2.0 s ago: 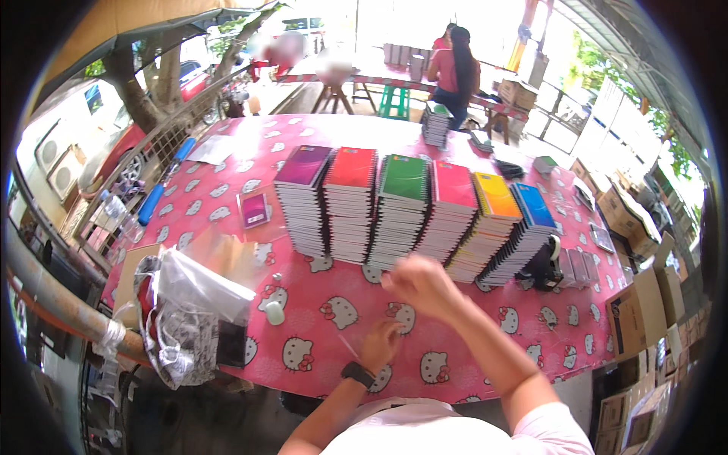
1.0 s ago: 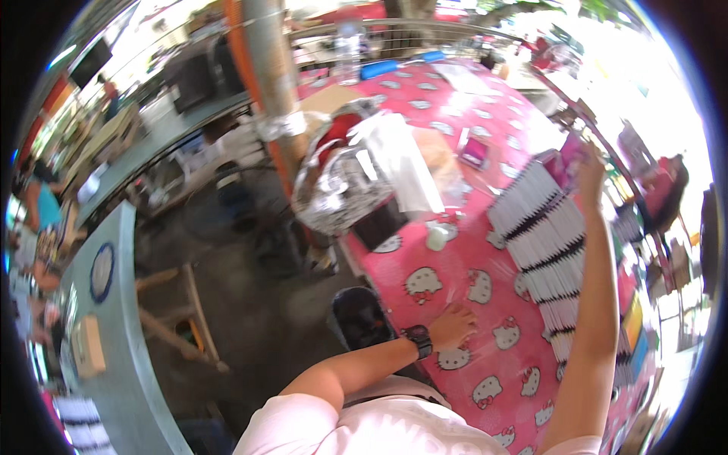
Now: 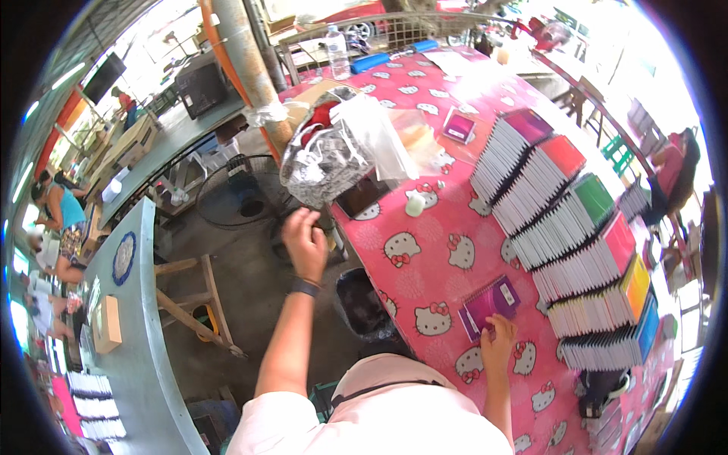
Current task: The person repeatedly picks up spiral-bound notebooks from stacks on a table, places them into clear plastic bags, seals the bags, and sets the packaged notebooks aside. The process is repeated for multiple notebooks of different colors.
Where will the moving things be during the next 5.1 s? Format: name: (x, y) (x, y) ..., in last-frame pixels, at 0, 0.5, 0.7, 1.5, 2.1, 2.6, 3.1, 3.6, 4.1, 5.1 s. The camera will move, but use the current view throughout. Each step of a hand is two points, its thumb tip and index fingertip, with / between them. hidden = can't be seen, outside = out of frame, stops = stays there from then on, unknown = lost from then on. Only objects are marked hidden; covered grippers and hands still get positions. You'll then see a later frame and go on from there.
purple spiral notebook: (489, 306) (491, 311) (493, 313) (488, 313) (494, 299) (488, 319) (478, 316) (474, 306) (475, 300) (479, 281)
red spiral notebook: (562, 155) (562, 155) (562, 155) (562, 155) (562, 155) (562, 155) (562, 155) (562, 155) (559, 149) (531, 184)
clear plastic bag: (474, 316) (474, 316) (474, 316) (474, 316) (477, 298) (451, 274) (463, 297) (466, 303) (467, 298) (467, 298)
left hand: (319, 231)/(315, 214) (251, 183)/(255, 159) (246, 184)/(253, 164) (236, 184)/(238, 164) (477, 331)/(490, 331) (421, 255)/(435, 236) (443, 293)/(462, 274) (453, 303)/(472, 291) (477, 293)/(494, 280) (509, 203)/(526, 159)
right hand: (483, 333)/(487, 319) (476, 341)/(484, 323) (475, 341)/(484, 323) (464, 334)/(479, 315) (455, 326)/(472, 307) (472, 352)/(507, 333) (482, 351)/(503, 328) (465, 353)/(493, 325) (528, 155)/(532, 139) (558, 206)/(560, 200)

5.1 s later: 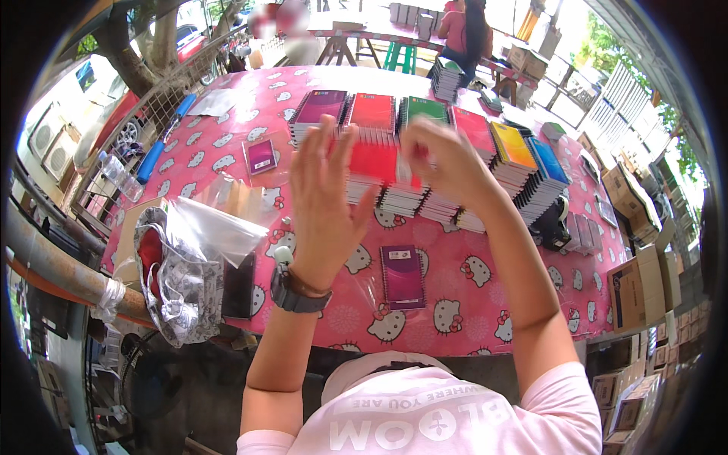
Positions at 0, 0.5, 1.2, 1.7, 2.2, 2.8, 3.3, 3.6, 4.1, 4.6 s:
purple spiral notebook: (402, 276) (395, 259) (386, 260) (381, 260) (381, 260) hidden hidden hidden hidden hidden
red spiral notebook: (373, 159) (412, 279) (412, 274) (401, 253) stops
green spiral notebook: (425, 110) (431, 112) (426, 96) (410, 286) (415, 285) (405, 276) (415, 272) (416, 271) (410, 266) (412, 264)
pink spiral notebook: (474, 129) (474, 129) (474, 129) (474, 129) (476, 131) (451, 291) (451, 291) (452, 293) (435, 281) (434, 310)
yellow spiral notebook: (513, 146) (513, 146) (513, 146) (513, 146) (513, 146) (513, 146) (514, 218) (450, 302) (442, 304) (432, 281)
left hand: (367, 192)/(355, 144) (399, 272)/(387, 250) (396, 303)/(392, 276) (388, 316)/(404, 282) (401, 316)/(405, 280) (395, 318)/(403, 291) (408, 314)/(424, 297) (418, 308)/(418, 293) (407, 299)/(401, 278) (403, 292)/(416, 274)
right hand: (411, 156)/(410, 150) (411, 145)/(395, 126) (429, 113)/(429, 106) (414, 215)/(409, 211) (465, 143)/(462, 125) (461, 188)/(458, 178) (525, 204)/(520, 198) (444, 286)/(446, 271) (432, 287)/(436, 268) (545, 189)/(555, 168)

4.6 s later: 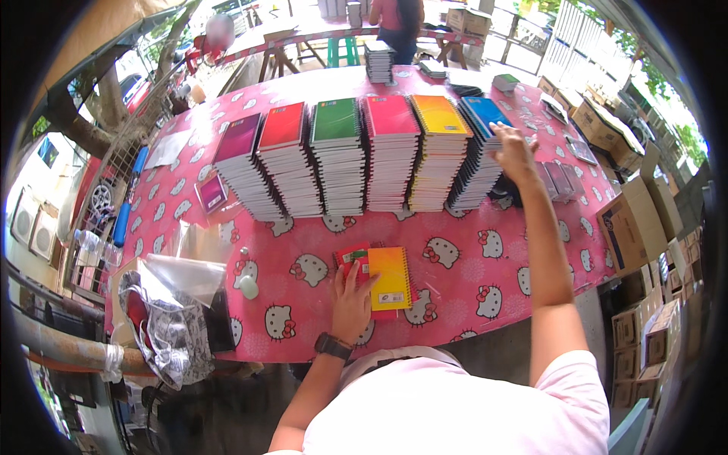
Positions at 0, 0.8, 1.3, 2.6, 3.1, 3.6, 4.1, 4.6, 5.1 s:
purple spiral notebook: hidden hidden hidden (454, 224) (482, 215) (495, 252) (489, 253) hidden hidden
red spiral notebook: (350, 258) (346, 253) (344, 250) (450, 233) (477, 224) (496, 258) (489, 259) hidden hidden
green spiral notebook: (363, 266) hidden hidden (450, 242) (479, 233) (494, 265) (488, 266) hidden hidden
pink spiral notebook: (380, 314) (378, 316) hidden (514, 231) (547, 215) (538, 246) (537, 249) hidden hidden
yellow spiral notebook: (389, 278) (377, 273) (376, 270) (469, 255) (500, 242) (516, 265) (510, 268) (497, 253) (504, 251)
blue spiral notebook: (488, 117) (347, 282) (356, 287) (488, 262) (523, 242) (522, 268) (519, 270) (487, 254) (491, 248)
clear plastic bag: (350, 281) (350, 281) (350, 281) (350, 281) (521, 242) (529, 250) (511, 254) (494, 240) (481, 239)
left hand: (365, 294)/(372, 274) (353, 278)/(344, 271) (363, 290)/(343, 266) (450, 277)/(438, 245) (491, 259)/(473, 239) (500, 286)/(477, 255) (499, 284)/(476, 261) (472, 261)/(451, 253) (471, 260)/(445, 248)
right hand: (490, 148)/(494, 122) (370, 284)/(388, 268) (357, 286)/(383, 261) (469, 275)/(465, 252) (486, 273)/(479, 251) (508, 284)/(495, 248) (493, 286)/(484, 259) (511, 250)/(514, 237) (484, 283)/(476, 273)

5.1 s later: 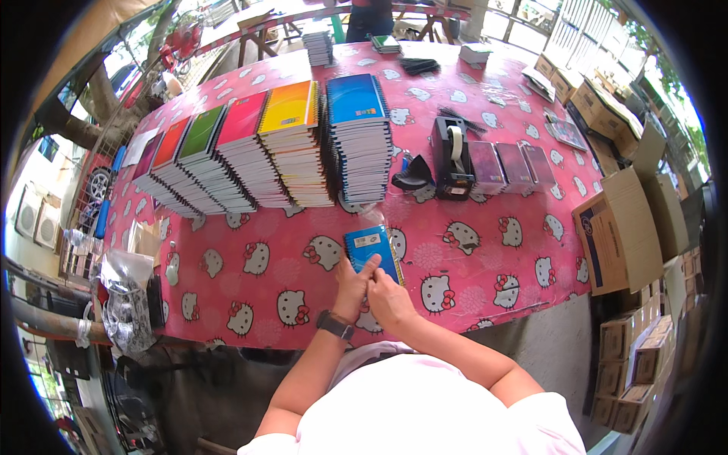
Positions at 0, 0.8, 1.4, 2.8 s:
left hand: (373, 263)/(352, 244) (349, 260)/(356, 258) (315, 267)/(304, 262) (366, 283)/(354, 244)
right hand: (377, 292)/(369, 280) (386, 269)/(384, 241) (382, 270)/(375, 242) (388, 283)/(374, 252)

